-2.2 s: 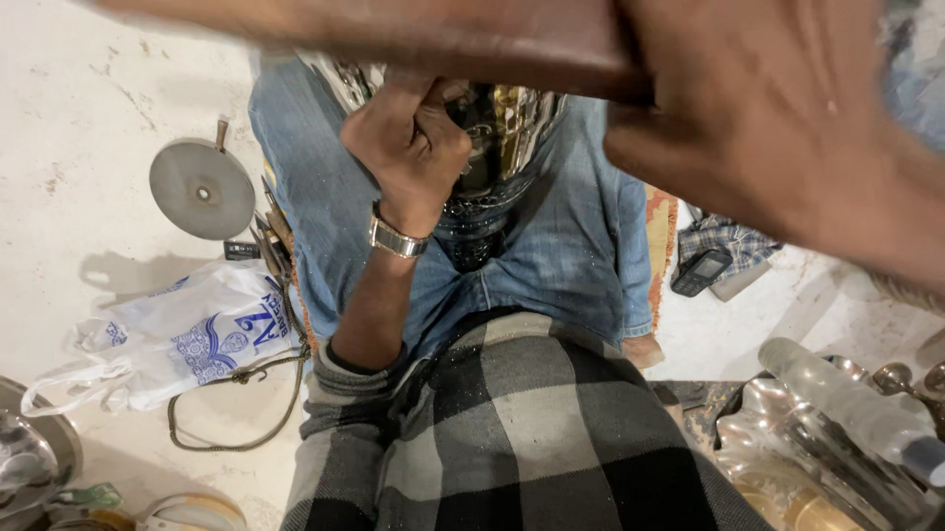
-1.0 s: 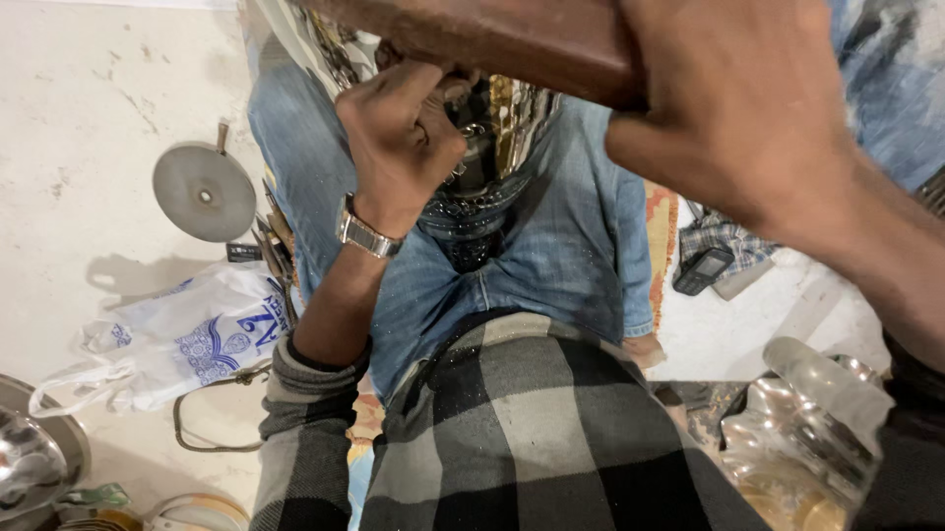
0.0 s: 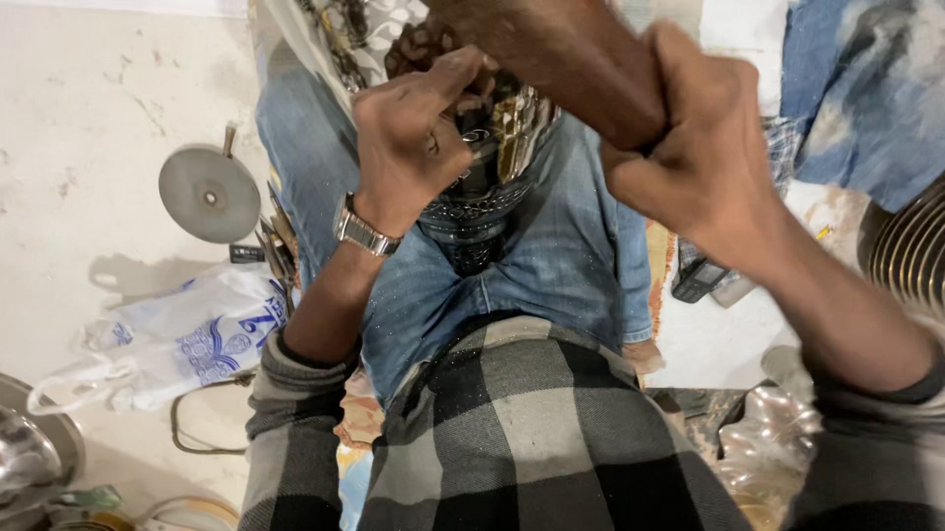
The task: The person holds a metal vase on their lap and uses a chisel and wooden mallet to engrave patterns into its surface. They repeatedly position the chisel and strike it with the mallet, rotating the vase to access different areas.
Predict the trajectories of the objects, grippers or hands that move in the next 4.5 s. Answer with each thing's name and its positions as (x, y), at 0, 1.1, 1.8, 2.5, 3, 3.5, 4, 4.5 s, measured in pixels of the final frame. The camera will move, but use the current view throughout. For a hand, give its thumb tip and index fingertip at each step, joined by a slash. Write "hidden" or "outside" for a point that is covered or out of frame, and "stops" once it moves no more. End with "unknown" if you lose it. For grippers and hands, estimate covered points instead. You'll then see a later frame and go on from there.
wooden mallet stick: (569, 62) (382, 80) (464, 84) (451, 50) (460, 54) (523, 53) (454, 91) (471, 52)
dark steel chisel: (480, 71) hidden hidden hidden (443, 112) (433, 103) hidden hidden
left hand: (440, 114)/(471, 78) (443, 124)/(429, 118) (439, 134)/(437, 147) (428, 109)/(448, 87) (427, 103)/(433, 85) (432, 95)/(414, 72) (434, 127)/(434, 123) (434, 114)/(452, 87)
right hand: (624, 141)/(654, 112) (553, 127)/(550, 60) (590, 111)/(568, 34) (640, 101)/(639, 41) (639, 120)/(649, 58) (633, 119)/(627, 42) (626, 112)/(618, 69) (629, 106)/(630, 40)

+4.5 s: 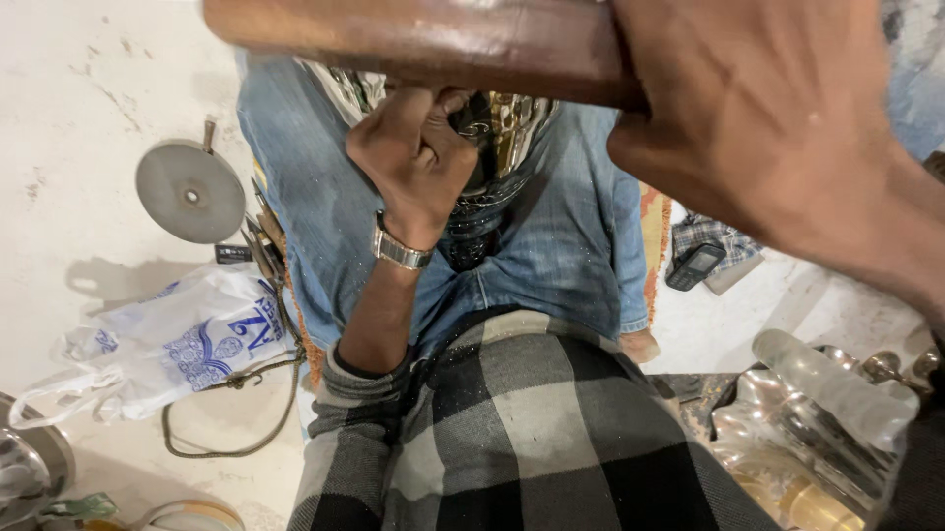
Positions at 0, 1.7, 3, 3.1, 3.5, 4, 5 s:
wooden mallet stick: (465, 41) hidden (702, 149) (653, 165) (517, 88) (479, 96) (579, 167)
dark steel chisel: hidden hidden (526, 95) (526, 92) hidden hidden (254, 150)
left hand: (425, 105)/(444, 77) (422, 122)/(433, 118) (460, 94)/(521, 85) (448, 97)/(514, 79) (430, 122)/(435, 93) (440, 138)/(444, 133) (304, 146)/(278, 127)

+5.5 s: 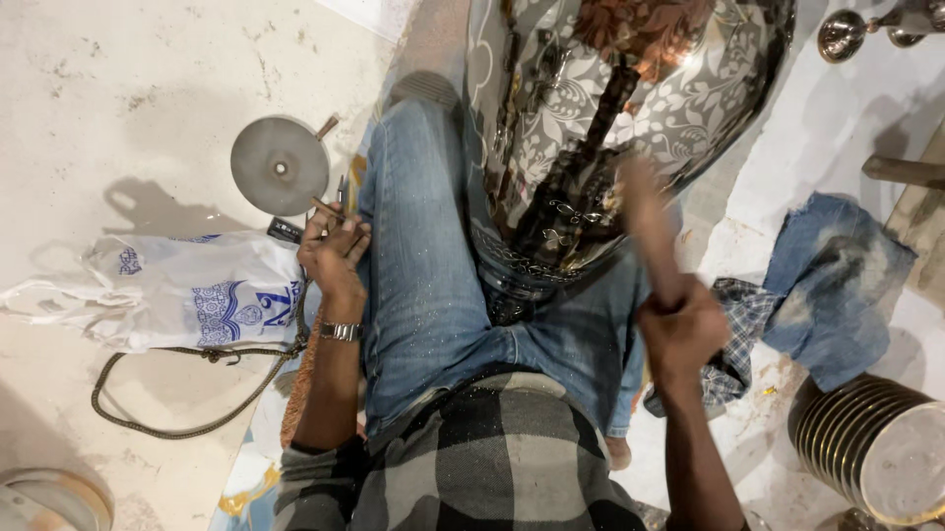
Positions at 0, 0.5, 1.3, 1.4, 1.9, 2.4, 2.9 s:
wooden mallet stick: (653, 243) (628, 272) (669, 268) (671, 270) (661, 274) (635, 262) (562, 308)
dark steel chisel: (334, 214) (313, 184) (294, 189) stops
flat brownish chisel: hidden hidden hidden (356, 208) (409, 235) (387, 262) (524, 163)
left hand: (351, 204)/(338, 186) (329, 168)/(325, 157) (364, 209)/(354, 203) (369, 203)/(355, 201) (415, 228)/(411, 222) (373, 275)/(376, 275) (530, 197)/(539, 140)
right hand: (663, 290)/(673, 283) (617, 315)/(637, 298) (622, 282)/(630, 277) (623, 283)/(633, 276) (614, 287)/(624, 281) (583, 291)/(591, 284) (539, 325)/(560, 317)

